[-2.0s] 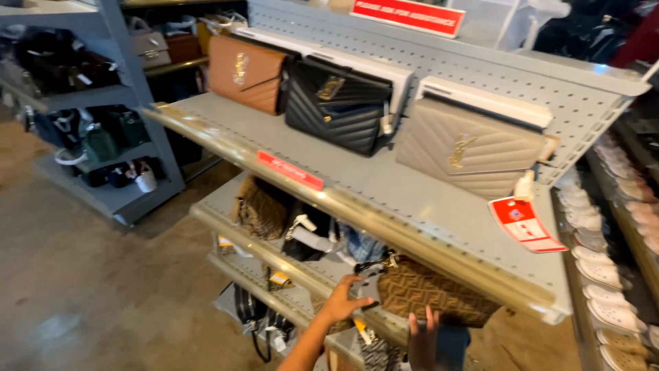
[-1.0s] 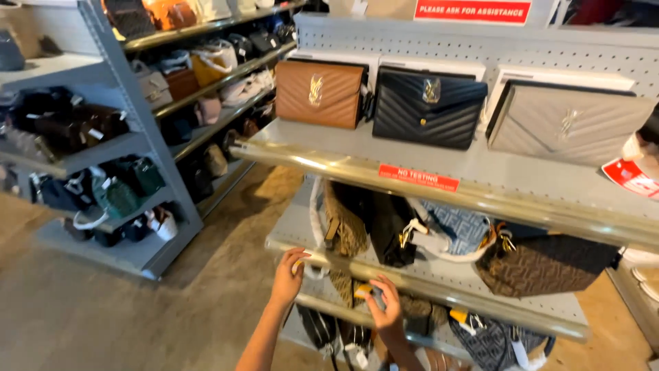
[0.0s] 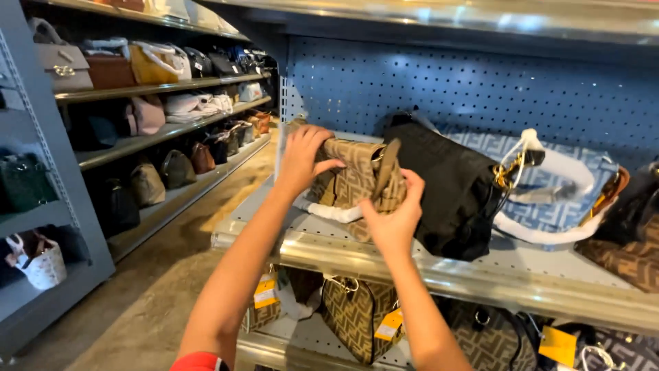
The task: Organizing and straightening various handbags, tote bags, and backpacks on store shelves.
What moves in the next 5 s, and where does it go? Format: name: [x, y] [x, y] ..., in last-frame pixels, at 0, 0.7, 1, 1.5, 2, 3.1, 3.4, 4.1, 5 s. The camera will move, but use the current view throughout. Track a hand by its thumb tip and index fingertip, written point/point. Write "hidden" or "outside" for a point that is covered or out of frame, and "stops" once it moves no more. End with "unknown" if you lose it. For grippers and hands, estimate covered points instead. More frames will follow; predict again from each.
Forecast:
tan FF-pattern flap bag: [352, 180] [338, 176] [332, 175] [325, 159] [327, 149] [313, 143] [313, 142] [313, 155] [313, 155]
black FF flap bag: [448, 191] [448, 191] [448, 191] [448, 191] [448, 191] [471, 179] [506, 188] [468, 186] [458, 178]
left hand: [343, 166]/[329, 135] [285, 161]/[255, 140] [298, 177]/[255, 134] [315, 164]/[348, 133] [351, 164]/[372, 142] [346, 181]/[369, 159] [358, 166]/[366, 148] [453, 189]/[456, 116] [460, 170]/[449, 127]
right hand: [363, 197]/[400, 170] [380, 214]/[437, 180] [382, 206]/[422, 166] [379, 223]/[407, 197] [383, 223]/[414, 198] [534, 196]/[549, 193] [599, 204]/[596, 191] [533, 199]/[543, 183] [645, 223]/outside

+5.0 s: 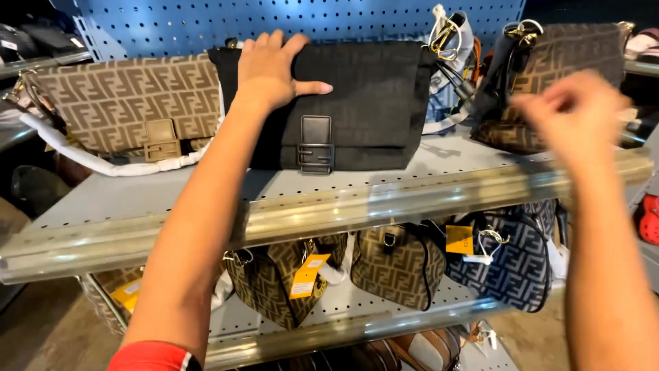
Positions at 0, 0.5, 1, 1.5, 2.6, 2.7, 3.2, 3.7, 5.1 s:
brown FF-pattern handbag: [561, 77] [537, 76] [524, 74] [452, 135] [452, 135] [452, 135] hidden hidden hidden
black FF flap bag: [329, 106] [326, 106] [327, 104] [330, 101] [318, 151] stops
left hand: [328, 95]/[302, 43] [322, 94]/[297, 42] [318, 91]/[286, 42] [314, 85]/[283, 34] [271, 281]/[205, 248] [278, 275]/[202, 241] [296, 336]/[236, 311] outside/[243, 337] outside/[64, 333]
right hand: [515, 105]/[531, 109] [462, 116]/[523, 63] [426, 84]/[443, 38] [423, 85]/[437, 72] [396, 189]/[405, 183] [382, 239]/[389, 235] [350, 338]/[359, 312] [410, 357]/[416, 323] [301, 334]/[306, 276]

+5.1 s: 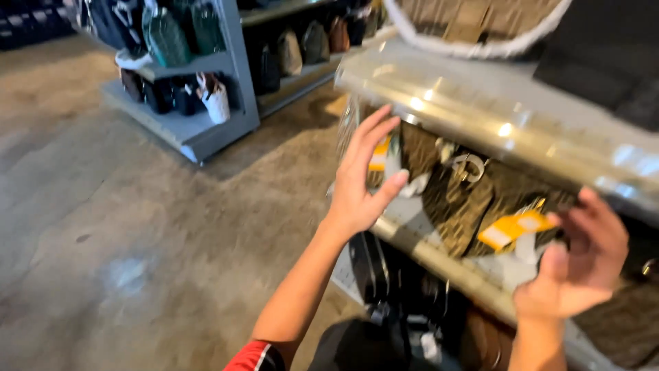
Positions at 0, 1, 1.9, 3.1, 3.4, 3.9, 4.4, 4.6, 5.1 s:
left hand: [406, 171]/[393, 122] outside outside outside outside outside outside outside outside
right hand: [554, 244]/[584, 207] outside outside outside outside outside outside outside outside

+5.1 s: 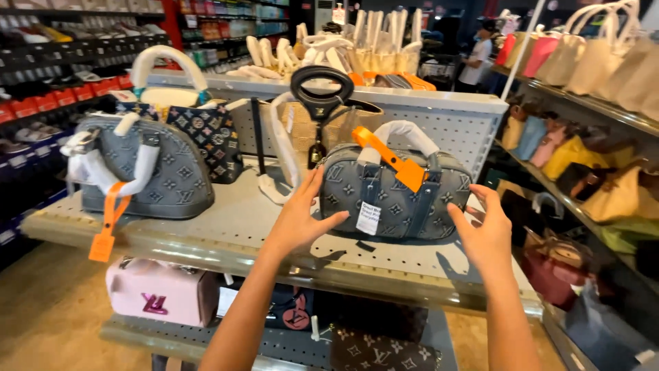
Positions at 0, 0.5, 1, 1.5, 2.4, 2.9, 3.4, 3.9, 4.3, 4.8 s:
grey monogram duffel handbag with orange tag: [394, 194] [435, 173] [435, 157] [416, 146] stops
grey monogram dome handbag with orange tag: [146, 168] [146, 168] [146, 168] [146, 168] [265, 179] [444, 186] [438, 177] [436, 192] stops
left hand: [346, 214]/[320, 164] [385, 189]/[371, 138] [379, 179]/[372, 128] [240, 156]/[230, 130] [201, 186]/[196, 162] [390, 219]/[366, 166] [396, 210]/[368, 169] [354, 223]/[334, 190] [168, 326]/[151, 276] outside
right hand: [451, 208]/[473, 188] [457, 200]/[509, 146] [443, 188]/[495, 131] [399, 188]/[442, 128] [290, 184]/[331, 167] [454, 191]/[522, 188] [452, 190]/[511, 176] [434, 221]/[448, 207] [353, 313]/[366, 286] outside

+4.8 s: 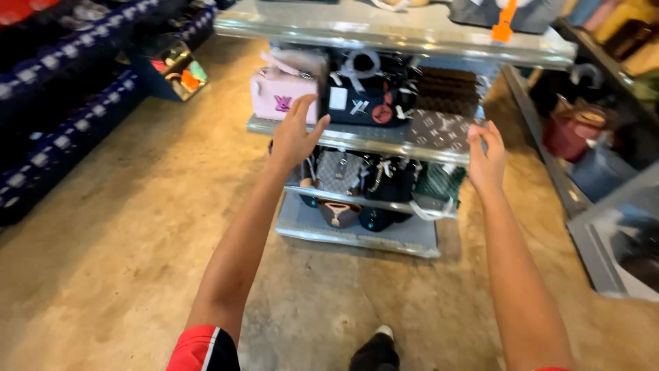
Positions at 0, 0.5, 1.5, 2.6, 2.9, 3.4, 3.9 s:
pink LV handbag: [283, 95] [283, 95] [283, 95] [294, 102] [301, 102] [310, 104] [299, 88]
left hand: [328, 120]/[316, 96] [344, 123]/[329, 95] [313, 122]/[298, 102] [281, 114]/[257, 80] [288, 109]/[265, 77] [297, 105]/[283, 84] [324, 102]/[298, 81]
right hand: [472, 131]/[472, 130] [482, 148]/[483, 143] [420, 125]/[424, 118] [310, 121]/[333, 102] [317, 120]/[343, 111] [326, 116]/[346, 105] [329, 109]/[347, 100]

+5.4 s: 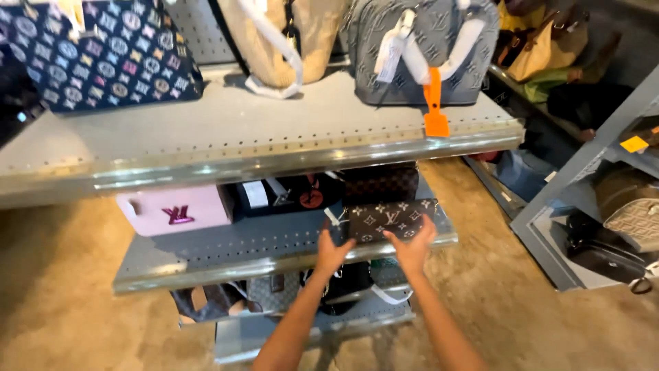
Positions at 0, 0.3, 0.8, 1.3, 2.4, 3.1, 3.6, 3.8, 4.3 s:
brown LV monogram pouch: [391, 221] [383, 214] [380, 201] [373, 192] [390, 228] stops
left hand: [349, 238]/[327, 218] [364, 230]/[336, 212] [360, 227]/[331, 194] [345, 212]/[325, 185] [492, 201]/[482, 183] [523, 147]/[516, 136] [475, 111]/[461, 104] [460, 91]/[443, 85] [441, 50]/[424, 45]
right hand: [383, 231]/[416, 213] [378, 230]/[427, 207] [382, 221]/[431, 198] [377, 208]/[412, 193] [520, 209]/[544, 203] [591, 143]/[599, 140] [505, 101]/[506, 96] [471, 84]/[470, 80] [434, 45]/[429, 40]

